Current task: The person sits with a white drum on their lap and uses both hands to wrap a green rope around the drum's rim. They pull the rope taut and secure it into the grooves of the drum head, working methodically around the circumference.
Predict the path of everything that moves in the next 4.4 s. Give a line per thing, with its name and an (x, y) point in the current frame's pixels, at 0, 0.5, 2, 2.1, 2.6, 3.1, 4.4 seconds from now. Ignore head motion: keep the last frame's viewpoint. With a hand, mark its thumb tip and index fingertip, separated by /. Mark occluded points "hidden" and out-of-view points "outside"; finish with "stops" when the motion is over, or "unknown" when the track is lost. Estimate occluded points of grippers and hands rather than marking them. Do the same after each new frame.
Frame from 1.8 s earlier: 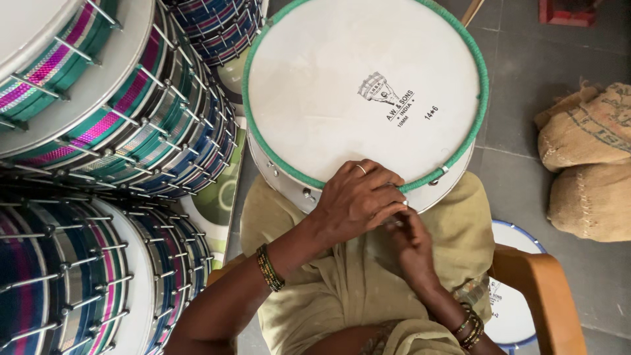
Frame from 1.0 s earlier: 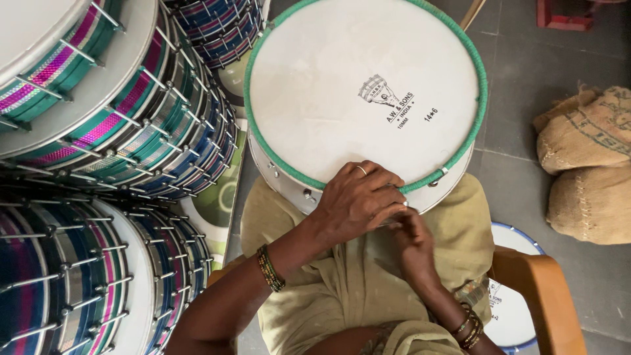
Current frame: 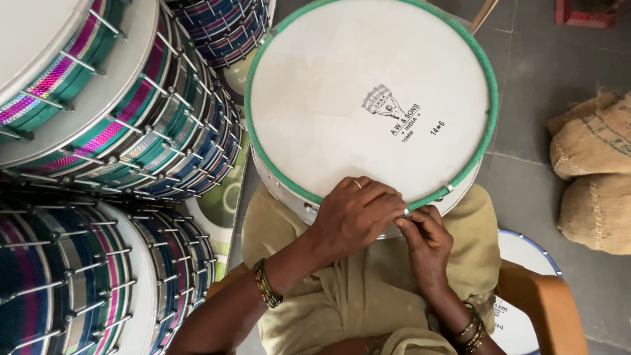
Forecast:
right hand: (399, 222)/(402, 216) (411, 218)/(405, 213) (398, 237)/(393, 246) (401, 235)/(395, 245) (399, 236)/(398, 247) (401, 233)/(401, 247) (402, 228)/(398, 234)

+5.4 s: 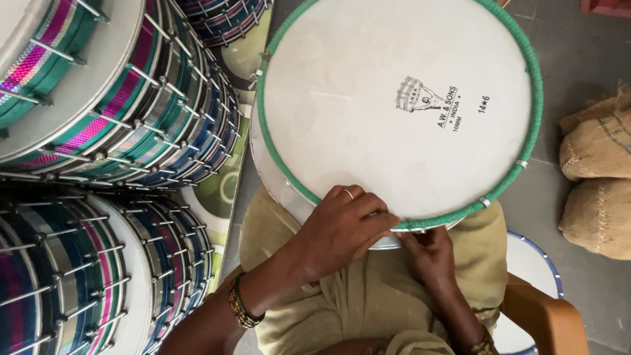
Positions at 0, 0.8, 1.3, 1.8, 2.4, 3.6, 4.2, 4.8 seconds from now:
left hand: (385, 236)/(395, 222) (404, 250)/(417, 230) (413, 247)/(433, 230) (430, 246)/(426, 231) (435, 242)/(432, 225) (408, 237)/(433, 228) (408, 242)/(427, 232) (408, 235)/(426, 228)
right hand: (403, 234)/(414, 215) (408, 231)/(412, 223) (408, 233)/(406, 226) (411, 240)/(413, 224) (406, 239)/(412, 220) (410, 236)/(410, 225) (414, 248)/(412, 233) (398, 253)/(408, 221)

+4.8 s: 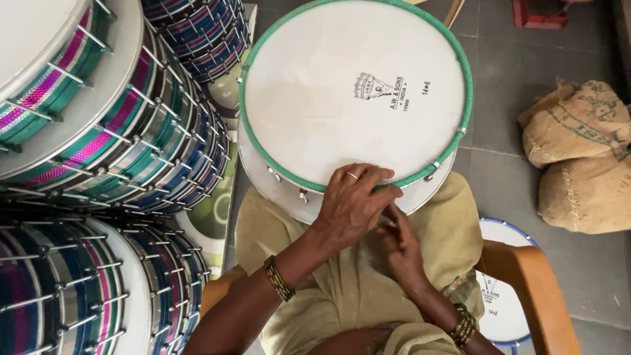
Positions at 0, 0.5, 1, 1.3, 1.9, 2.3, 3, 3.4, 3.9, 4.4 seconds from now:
left hand: (383, 202)/(396, 192) (383, 204)/(394, 195) (382, 204)/(396, 194) (382, 206)/(395, 194) (378, 204)/(394, 192) (380, 203)/(394, 192) (388, 206)/(402, 187) (383, 214)/(395, 191) (387, 210)/(410, 201) (384, 211)/(404, 200)
right hand: (383, 235)/(388, 204) (392, 232)/(396, 207) (389, 231)/(389, 210) (390, 229)/(389, 210) (390, 229)/(391, 206) (394, 220)/(388, 209) (385, 212)/(386, 208) (385, 213)/(388, 205) (385, 217)/(386, 210) (384, 219)/(375, 226)

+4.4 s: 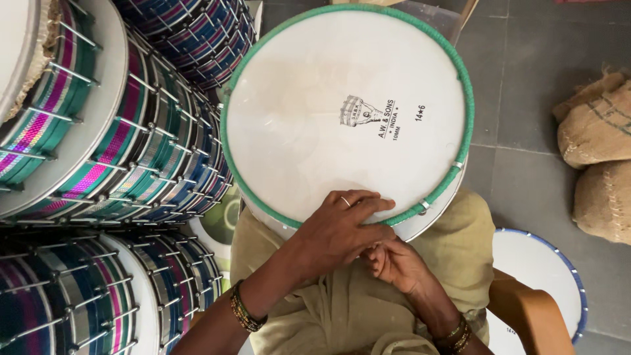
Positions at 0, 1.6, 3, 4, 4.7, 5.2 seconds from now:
white drum with green rim: (347, 120) (348, 151) (337, 126) (346, 124) (347, 129) (350, 128)
left hand: (367, 246)/(388, 237) (365, 247)/(381, 234) (367, 235)/(374, 228) (374, 234)/(362, 215) (369, 233)/(362, 219) (374, 237)/(355, 218)
right hand: (382, 237)/(373, 244) (374, 244)/(367, 233) (383, 224)/(376, 230) (380, 224)/(373, 218) (381, 231)/(377, 221) (380, 230)/(374, 220)

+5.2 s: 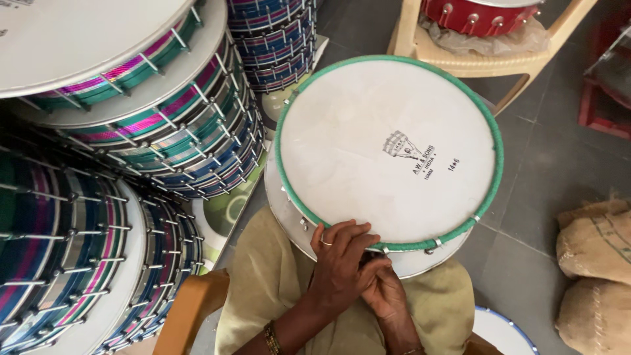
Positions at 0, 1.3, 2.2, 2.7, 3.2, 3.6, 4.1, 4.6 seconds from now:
left hand: (387, 263)/(374, 239) (396, 253)/(392, 240) (396, 254)/(390, 240) (394, 251)/(390, 238) (394, 253)/(391, 239) (395, 256)/(390, 242) (323, 238)/(329, 220) (341, 248)/(348, 231)
right hand: (381, 264)/(378, 252) (385, 260)/(380, 248) (389, 256)/(382, 256) (388, 259)/(385, 261) (389, 263)/(382, 264) (394, 261)/(388, 255) (407, 251)/(390, 255) (362, 266)/(372, 260)

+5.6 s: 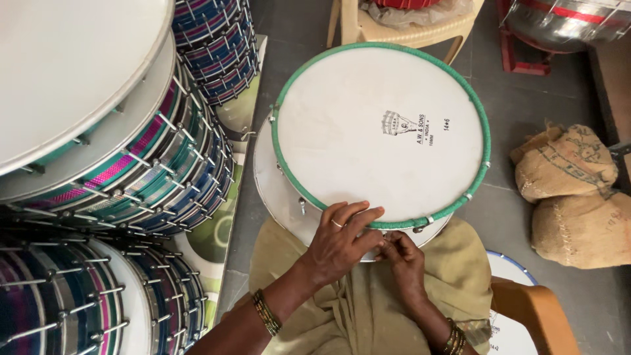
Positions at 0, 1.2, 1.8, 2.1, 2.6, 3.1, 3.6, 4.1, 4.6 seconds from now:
right hand: (382, 243)/(382, 240) (385, 239)/(379, 237) (385, 232)/(372, 240) (390, 237)/(377, 242) (385, 239)/(366, 251) (386, 232)/(365, 246) (378, 233)/(359, 248) (370, 246)/(355, 256) (373, 246)/(359, 257)

